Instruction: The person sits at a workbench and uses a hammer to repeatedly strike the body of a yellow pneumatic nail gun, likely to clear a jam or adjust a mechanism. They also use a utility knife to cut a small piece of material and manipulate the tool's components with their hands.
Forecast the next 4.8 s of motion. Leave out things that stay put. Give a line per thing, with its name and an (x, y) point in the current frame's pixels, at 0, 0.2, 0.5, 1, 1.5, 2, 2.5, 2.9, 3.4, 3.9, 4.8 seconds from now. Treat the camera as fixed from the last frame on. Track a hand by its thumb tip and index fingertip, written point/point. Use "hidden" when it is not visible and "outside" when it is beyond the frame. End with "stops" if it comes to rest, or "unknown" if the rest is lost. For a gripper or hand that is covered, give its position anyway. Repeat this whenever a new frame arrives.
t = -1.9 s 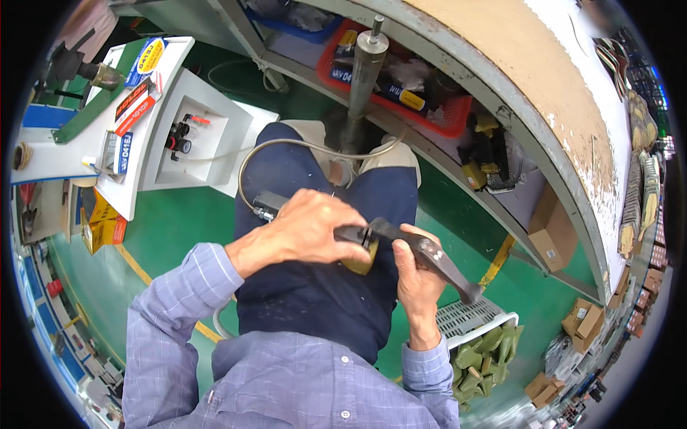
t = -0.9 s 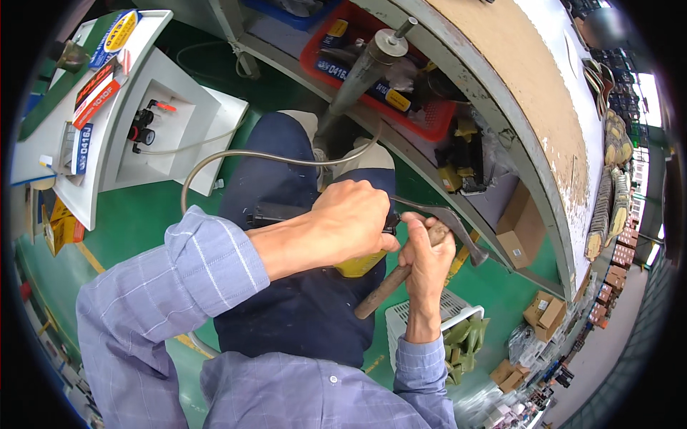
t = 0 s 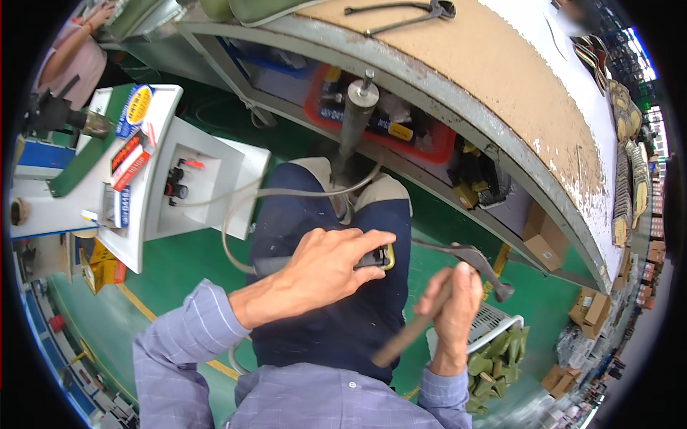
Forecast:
cobbler's hammer with wooden handle: (449, 284) (467, 294) (490, 318) (478, 298) (484, 299) (470, 292) (470, 300) (469, 293) (475, 275) stops
yellow pneumatic nail gun: (370, 257) (385, 237) (392, 250) (389, 256) (384, 256) (385, 255) (407, 279) (397, 273) stops
left hand: (378, 276)/(389, 235) (392, 268)/(397, 223) (411, 285)/(420, 254) (392, 294)/(388, 262) (384, 291)/(380, 264) (384, 290)/(381, 262) (414, 275)/(431, 252) (412, 257)/(414, 252) (416, 255)/(414, 250) stops
right hand: (463, 264)/(445, 263) (473, 276)/(461, 281) (490, 317)/(486, 295) (482, 301)/(482, 282) (480, 306)/(480, 288) (472, 299)/(473, 281) (469, 304)/(471, 287) (466, 301)/(472, 281) (475, 283)/(480, 263) stops

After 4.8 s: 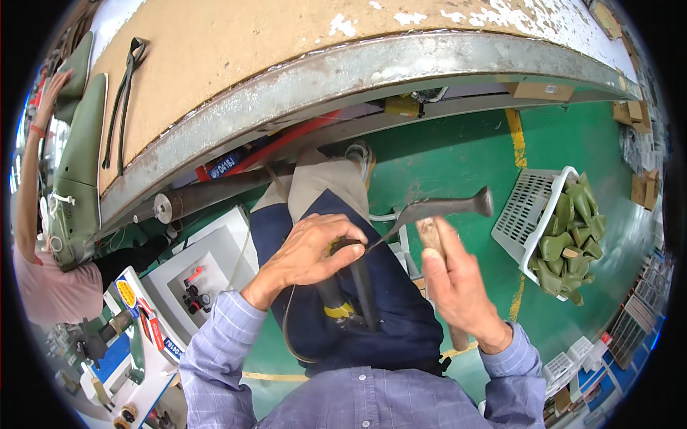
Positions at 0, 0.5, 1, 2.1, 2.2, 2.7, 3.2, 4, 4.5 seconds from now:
cobbler's hammer with wooden handle: (429, 234) (456, 215) (435, 231) (456, 230) (478, 227) (443, 282) (407, 299) (402, 31) (402, 31)
yellow pneumatic nail gun: (349, 284) (348, 284) (348, 283) (337, 289) (331, 293) (315, 300) (313, 299) (321, 284) (452, 286)
left hand: (358, 251)/(358, 243) (358, 249)/(359, 242) (357, 250)/(357, 242) (340, 253)/(346, 249) (328, 250)/(340, 256) (296, 229)/(318, 257) (282, 234)/(312, 255) (307, 304)/(289, 256) (414, 307)/(414, 290)
right hand: (431, 250)/(434, 214) (443, 240)/(442, 206) (433, 251)/(434, 218) (449, 253)/(452, 212) (458, 256)/(468, 207) (416, 301)/(418, 264) (404, 321)/(398, 279) (352, 297)/(347, 274) (472, 290)/(445, 261)

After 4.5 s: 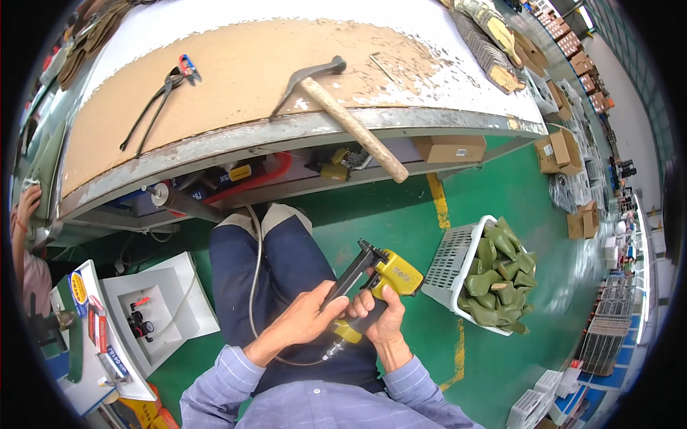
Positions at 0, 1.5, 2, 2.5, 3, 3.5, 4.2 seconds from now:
cobbler's hammer with wooden handle: (335, 107) (335, 107) (335, 107) (335, 107) (342, 251) (305, 249) (308, 238)
yellow pneumatic nail gun: (374, 285) (422, 323) (410, 301) (273, 273) (283, 290) stops
left hand: (343, 299)/(343, 293) (402, 312)/(393, 321) (395, 321)/(388, 295) (246, 302)/(238, 270) (267, 298)/(256, 270) (260, 301)/(254, 287) (260, 299)/(256, 288)
right hand: (390, 286)/(366, 270) (430, 323)/(421, 314) (420, 305)/(406, 298) (370, 130)/(385, 121) (343, 254)/(334, 233) (315, 254)/(315, 252) (309, 241)/(315, 245)

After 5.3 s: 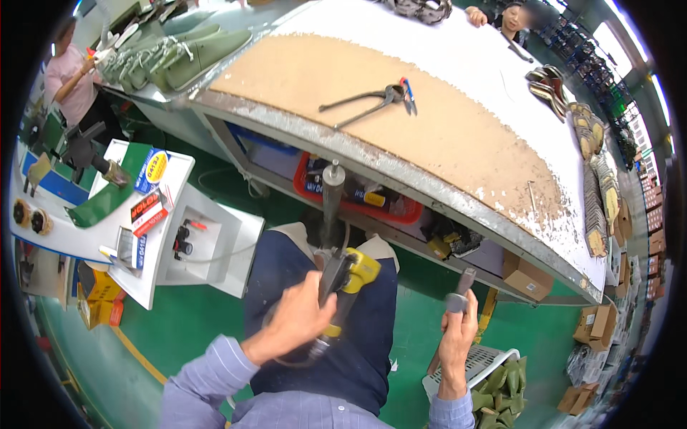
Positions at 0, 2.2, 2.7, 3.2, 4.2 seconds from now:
cobbler's hammer with wooden handle: (457, 304) (414, 326) (414, 320) (413, 318) (387, 325)
yellow pneumatic nail gun: (343, 284) (351, 300) stops
red and blue thread snips: (408, 92) (337, 272) (338, 273) (340, 260) (342, 279)
left hand: (332, 298)/(321, 284) (341, 277)/(340, 272) (341, 276)/(342, 271) (337, 272)/(342, 258) (341, 293)/(346, 281)
right hand: (455, 305)/(460, 287) (410, 335)/(416, 323) (409, 331)/(417, 316) (405, 329)/(415, 310) (362, 322)/(374, 318)

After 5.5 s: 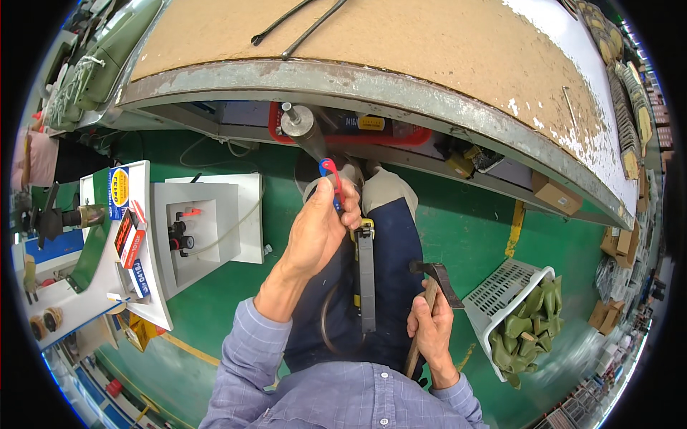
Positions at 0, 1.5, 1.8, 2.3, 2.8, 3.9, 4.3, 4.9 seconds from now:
cobbler's hammer with wooden handle: (432, 292) (434, 289) (440, 287) (445, 289) (448, 289) (493, 209) (478, 137) (508, 101)
red and blue thread snips: (333, 184) (363, 182) (348, 164) (355, 183) (363, 181) (394, 193) (406, 198) (408, 203)
left hand: (323, 177)/(352, 191) (367, 186)/(380, 197) (358, 176)/(369, 191) (367, 203)/(367, 204) (381, 198)/(375, 198) (404, 215)/(397, 213) (411, 221)/(406, 217) (410, 226)/(406, 221)
right hand: (419, 297)/(420, 284) (423, 296)/(424, 279) (431, 295)/(431, 277) (434, 295)/(436, 277) (440, 296)/(444, 277) (496, 220)/(499, 183) (482, 154)/(474, 123) (506, 123)/(493, 96)

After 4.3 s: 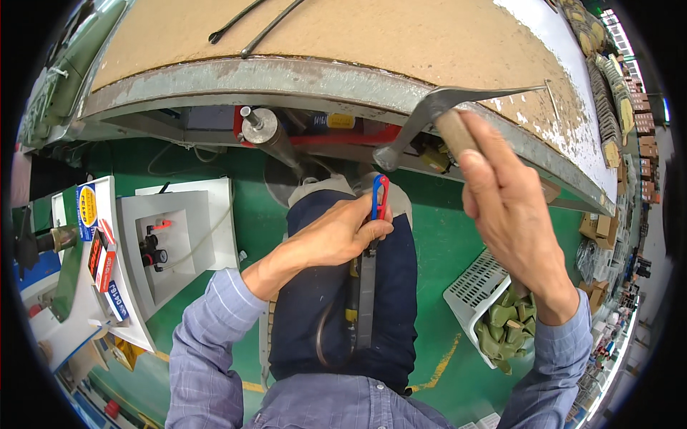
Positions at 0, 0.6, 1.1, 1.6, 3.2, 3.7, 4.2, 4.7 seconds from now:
cobbler's hammer with wooden handle: (459, 136) (494, 96) (436, 152) (502, 70) (489, 172) (480, 164) (487, 83) (447, 153)
red and blue thread snips: (380, 201) (383, 207) (375, 211) (380, 216) (368, 199) (376, 205) (378, 215) (375, 216)
left hand: (388, 224)/(382, 221) (387, 231)/(382, 225) (385, 232)/(382, 226) (385, 240)/(380, 230) (380, 223)/(375, 218) (387, 230)/(381, 223) (385, 238)/(378, 231) (386, 236)/(380, 228)
right hand: (465, 155)/(454, 120) (494, 121)/(475, 91) (460, 154)/(452, 107) (494, 112)/(477, 73) (498, 192)/(486, 157) (492, 179)/(479, 140) (503, 100)/(473, 67) (461, 169)/(448, 120)

